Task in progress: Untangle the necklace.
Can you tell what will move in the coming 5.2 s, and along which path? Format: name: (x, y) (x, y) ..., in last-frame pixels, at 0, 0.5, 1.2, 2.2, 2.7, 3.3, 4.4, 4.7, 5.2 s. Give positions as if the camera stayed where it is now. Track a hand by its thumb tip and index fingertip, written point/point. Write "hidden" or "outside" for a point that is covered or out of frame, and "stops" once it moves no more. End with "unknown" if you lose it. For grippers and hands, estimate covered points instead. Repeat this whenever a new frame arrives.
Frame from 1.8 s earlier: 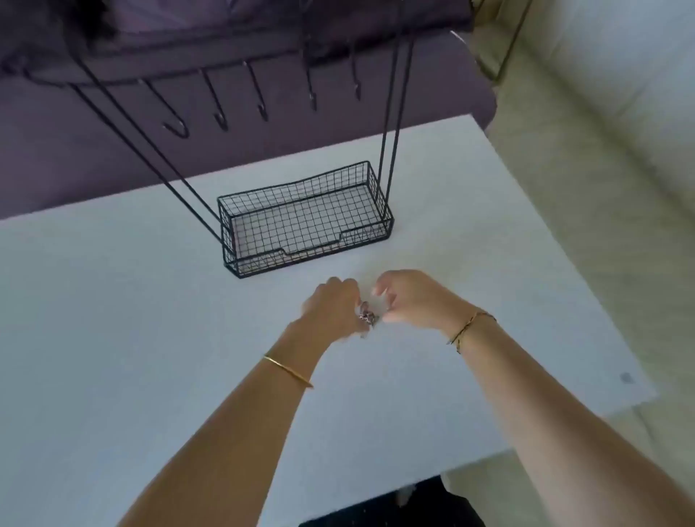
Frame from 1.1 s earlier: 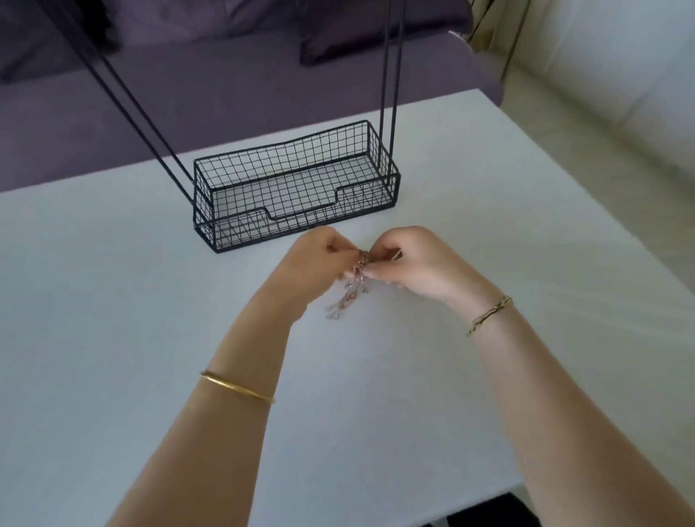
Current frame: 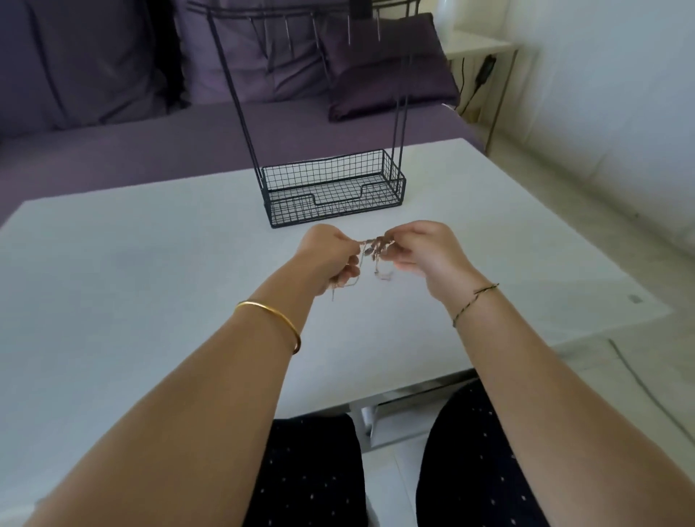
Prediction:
tangled chain necklace with dark pendant: (376, 249) (410, 247) (396, 256) (390, 252) (374, 251) (372, 256) (364, 260) (357, 264) (353, 263)
left hand: (354, 249)/(358, 253) (375, 255)/(372, 253) (350, 250)/(355, 246) (305, 252)/(323, 241) (310, 241)/(320, 224) (314, 260)/(331, 251) (358, 255)/(364, 256) (351, 255)/(360, 258) (357, 243)/(357, 249)
right hand: (399, 238)/(385, 238) (432, 240)/(420, 237) (411, 250)/(406, 248) (406, 238)/(399, 242) (397, 249)/(389, 249) (391, 236)/(387, 236) (396, 231)/(398, 214) (402, 240)/(395, 227) (362, 245)/(358, 246)

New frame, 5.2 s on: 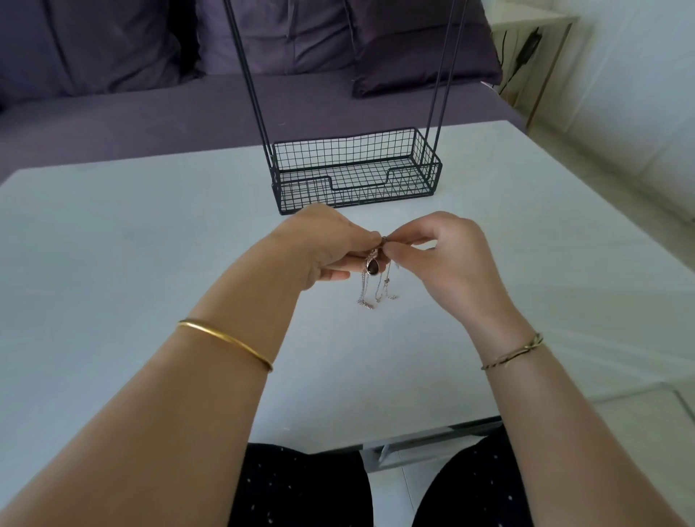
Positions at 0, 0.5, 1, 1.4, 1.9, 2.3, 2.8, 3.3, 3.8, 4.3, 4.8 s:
tangled chain necklace with dark pendant: (375, 265) (375, 265) (382, 262) (380, 259) (391, 259) (383, 251) (392, 251) (394, 254) (403, 246) (410, 248) (408, 242)
left hand: (382, 240)/(382, 248) (381, 234)/(383, 246) (388, 234)/(389, 252) (381, 237)/(388, 254) (397, 243)/(399, 256) (383, 233)/(385, 228) (393, 233)/(394, 241) (397, 236)/(394, 241) (396, 221)/(405, 229) (402, 233)/(412, 230) (400, 223)/(415, 219)
right hand: (388, 243)/(383, 244) (388, 241)/(381, 244) (396, 237)/(394, 239) (404, 241)/(403, 241) (414, 238)/(416, 233) (418, 245)/(413, 232) (399, 232)/(395, 237) (403, 242)/(407, 250) (419, 234)/(411, 241) (420, 230)/(411, 238) (423, 224)/(412, 232)

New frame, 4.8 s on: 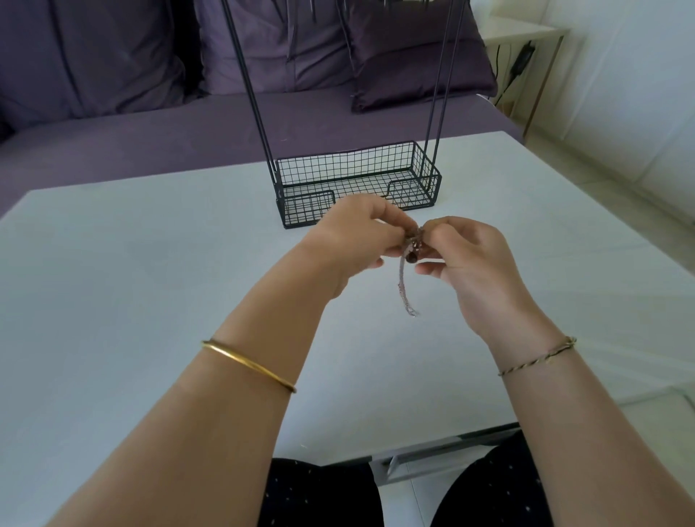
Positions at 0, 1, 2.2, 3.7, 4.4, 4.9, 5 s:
tangled chain necklace with dark pendant: (410, 253) (404, 255) (394, 248) (397, 249) (391, 240) (395, 254) (391, 260)
left hand: (402, 235)/(417, 231) (400, 229)/(400, 223) (387, 234)/(391, 233) (401, 233)/(397, 230) (387, 228)/(385, 221) (391, 234)/(397, 221) (391, 239)/(405, 227)
right hand: (425, 235)/(414, 243) (408, 231)/(404, 228) (419, 238)/(407, 234) (409, 241)/(408, 245) (397, 239)/(399, 248) (406, 240)/(407, 239) (404, 239)/(403, 240)

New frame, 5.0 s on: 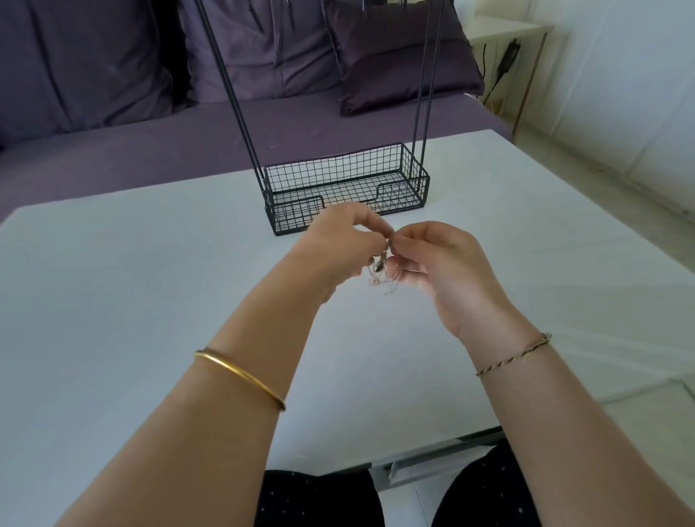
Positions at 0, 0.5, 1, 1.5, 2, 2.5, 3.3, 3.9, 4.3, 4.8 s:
tangled chain necklace with dark pendant: (380, 264) (375, 240) (380, 243) (382, 246) (378, 239) (389, 250) (386, 252) (367, 237) (363, 239) (358, 236)
left hand: (379, 243)/(392, 231) (364, 221)/(375, 215) (363, 226)/(381, 225) (369, 237)/(384, 239) (355, 220)/(364, 225) (377, 240)/(379, 244) (373, 249)/(379, 253) (359, 225)/(366, 228) (356, 230)/(368, 227) (343, 235)/(373, 225)
right hand: (392, 243)/(391, 244) (382, 237)/(386, 244) (393, 242)/(395, 245) (409, 228)/(409, 227) (397, 237)/(395, 241) (407, 225)/(408, 223) (399, 222)/(395, 217) (402, 229)/(389, 226) (378, 241)/(371, 231) (389, 226)/(393, 210)

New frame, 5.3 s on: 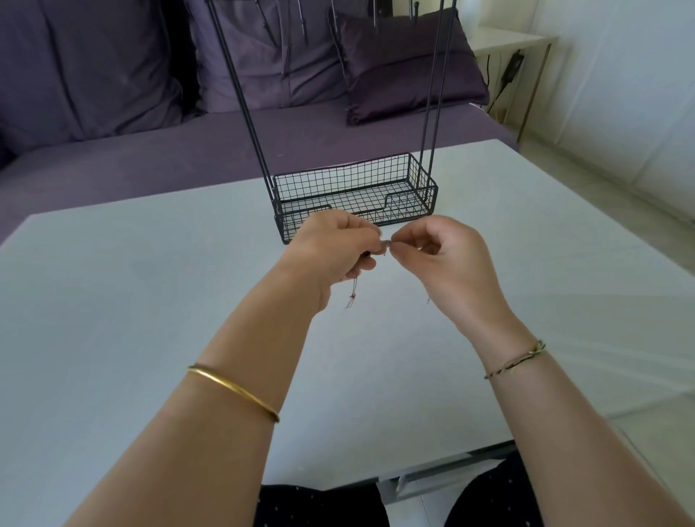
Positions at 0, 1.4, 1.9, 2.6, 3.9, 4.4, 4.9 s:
tangled chain necklace with dark pendant: (378, 248) (381, 266) (378, 267) (388, 274) (372, 268) (381, 261) (376, 261)
left hand: (379, 245)/(381, 236) (389, 254)/(391, 253) (390, 250)/(390, 254) (388, 258)/(391, 259) (389, 255)/(387, 249) (390, 246)/(394, 250) (394, 248)/(394, 244)
right hand: (391, 243)/(390, 241) (404, 241)/(397, 251) (402, 243)/(392, 240) (397, 264)/(398, 258) (401, 250)/(393, 250) (404, 244)/(396, 246) (408, 239)/(403, 240)

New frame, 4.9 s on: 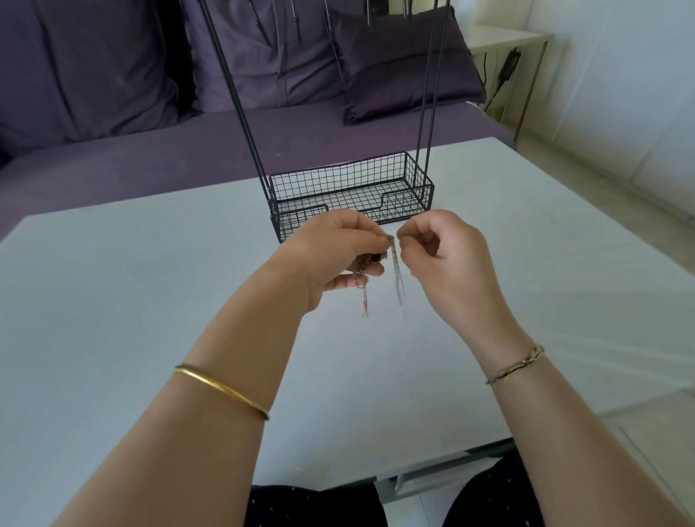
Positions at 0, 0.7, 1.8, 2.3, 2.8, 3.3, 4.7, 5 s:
tangled chain necklace with dark pendant: (371, 261) (370, 272) (369, 245) (370, 243) (363, 241) (364, 247) (377, 254) (385, 243)
left hand: (389, 247)/(389, 243) (382, 257)/(381, 253) (381, 232)/(385, 235) (374, 235)/(381, 237) (358, 230)/(359, 231) (359, 222)/(360, 225) (375, 230)/(393, 229) (375, 229)/(391, 229)
right hand: (403, 238)/(398, 239) (394, 251)/(388, 251) (408, 233)/(416, 228) (400, 252)/(403, 236) (439, 243)/(421, 244) (422, 278)/(411, 257) (388, 242)/(379, 248) (394, 244)/(393, 243)

